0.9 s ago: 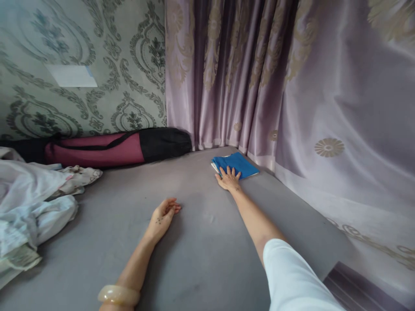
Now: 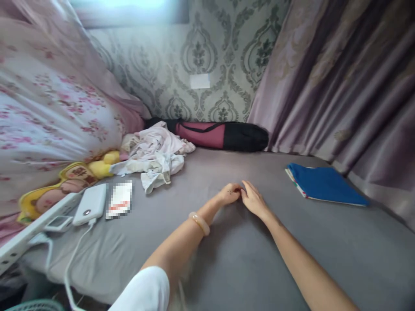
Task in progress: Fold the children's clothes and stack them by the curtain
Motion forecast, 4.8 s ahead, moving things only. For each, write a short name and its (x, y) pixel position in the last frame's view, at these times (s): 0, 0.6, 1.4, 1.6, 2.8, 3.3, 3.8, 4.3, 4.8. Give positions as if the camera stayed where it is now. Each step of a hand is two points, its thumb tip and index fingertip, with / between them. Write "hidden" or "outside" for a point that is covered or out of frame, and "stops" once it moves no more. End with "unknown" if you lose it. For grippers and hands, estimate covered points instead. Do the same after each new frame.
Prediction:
white baby shirt with bear print: (161, 171) (162, 169) (162, 168) (172, 168) (220, 189) (233, 184) (235, 193) (229, 203) (226, 200)
left hand: (239, 193)/(244, 193) (171, 172)/(172, 169) (154, 171)/(157, 174) (168, 160)/(169, 162) (221, 190)/(218, 183) (208, 176)/(205, 183) (197, 153)/(203, 158) (221, 197)/(225, 192) (213, 212)/(200, 207)
right hand: (244, 190)/(241, 181) (235, 195)/(232, 190) (235, 195)/(233, 190) (235, 195)/(233, 191) (245, 192)/(244, 188) (268, 170)/(273, 175) (303, 164)/(294, 158) (253, 200)/(253, 196) (265, 201)/(265, 199)

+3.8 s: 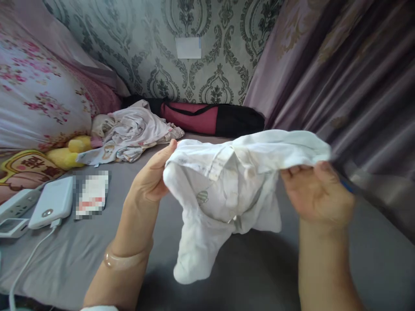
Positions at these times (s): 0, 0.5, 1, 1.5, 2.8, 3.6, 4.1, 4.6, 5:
white baby shirt with bear print: (227, 186) (222, 193) (219, 190) (214, 188) (216, 182) (225, 138) (234, 139) (234, 142) (240, 95)
left hand: (180, 141)/(189, 148) (212, 193)/(216, 186) (201, 211)/(187, 204) unknown
right hand: (317, 158)/(304, 150) (246, 193)/(246, 188) (259, 193)/(259, 191) (255, 179)/(254, 177) (255, 171)/(252, 167) (279, 110)/(272, 113) (288, 100)/(281, 102) (289, 110)/(279, 110) (279, 117)/(267, 116)

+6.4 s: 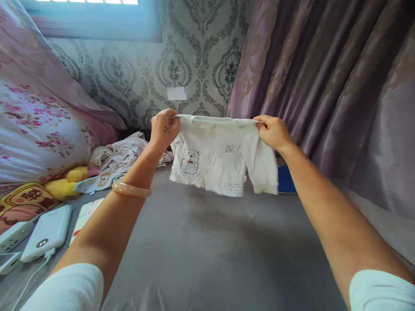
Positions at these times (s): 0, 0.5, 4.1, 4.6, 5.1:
white baby shirt with bear print: (215, 154) (211, 148) (211, 202) stops
left hand: (176, 120)/(178, 117) (168, 119)/(173, 114) (156, 183)/(148, 178) (182, 196)/(177, 193) (185, 225)/(185, 205)
right hand: (255, 124)/(251, 123) (260, 127)/(255, 127) (269, 186)/(268, 182) (249, 196)/(246, 195) (245, 229)/(232, 219)

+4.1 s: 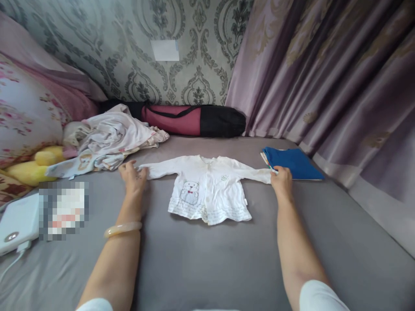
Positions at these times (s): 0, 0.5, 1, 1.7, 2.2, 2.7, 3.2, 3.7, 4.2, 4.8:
left hand: (145, 168)/(136, 162) (175, 183)/(171, 179) (178, 215)/(179, 193) (176, 206)/(177, 195) (176, 209)/(178, 199) (174, 215)/(177, 203) (198, 174)/(197, 177) (196, 158)/(197, 157) (195, 157)/(197, 158) (197, 154)/(196, 155)
right hand: (273, 172)/(272, 168) (251, 184)/(248, 183) (244, 220)/(231, 209) (247, 217)/(236, 207) (248, 217)/(237, 208) (251, 222)/(237, 211) (239, 182)/(237, 187) (224, 158)/(223, 157) stops

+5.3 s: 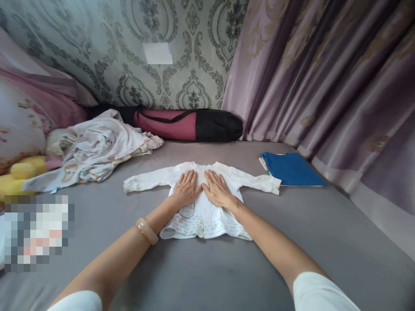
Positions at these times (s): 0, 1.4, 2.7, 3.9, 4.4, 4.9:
white baby shirt with bear print: (202, 200) (207, 195) (206, 196) (206, 192) (206, 192) (203, 192)
left hand: (201, 187)/(197, 175) (135, 177)/(130, 182) (121, 183)/(124, 168) (129, 182)/(124, 185) (128, 183)/(124, 178) (130, 176)/(126, 178)
right hand: (202, 186)/(205, 174) (175, 179)/(178, 169) (165, 180)/(173, 170) (130, 174)/(124, 173) (130, 171)/(127, 172) (129, 168)/(127, 167)

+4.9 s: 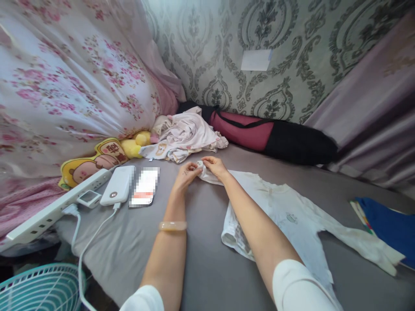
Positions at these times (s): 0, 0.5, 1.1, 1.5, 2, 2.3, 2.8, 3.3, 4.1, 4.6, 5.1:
white baby shirt with bear print: (276, 218) (274, 218) (273, 220) (269, 220) (274, 227) (277, 228) (279, 230) (277, 228) (282, 229) stops
left hand: (204, 170)/(199, 169) (198, 166)/(197, 167) (196, 165)/(196, 166) (195, 166)/(189, 162) (227, 220)/(218, 213) (232, 245)/(223, 228) (225, 236)/(225, 230) (219, 238)/(218, 235) (266, 271)/(266, 264) (261, 263)/(265, 263) (276, 268)/(271, 265)
right hand: (203, 162)/(200, 160) (217, 163)/(213, 161) (233, 190)/(228, 186) (246, 202)/(237, 191) (301, 277)/(290, 253) (335, 284)/(337, 301) (335, 288)/(339, 293) (338, 296)/(338, 298) (287, 279)/(284, 277) (290, 279)/(282, 278) (302, 258)/(293, 256)

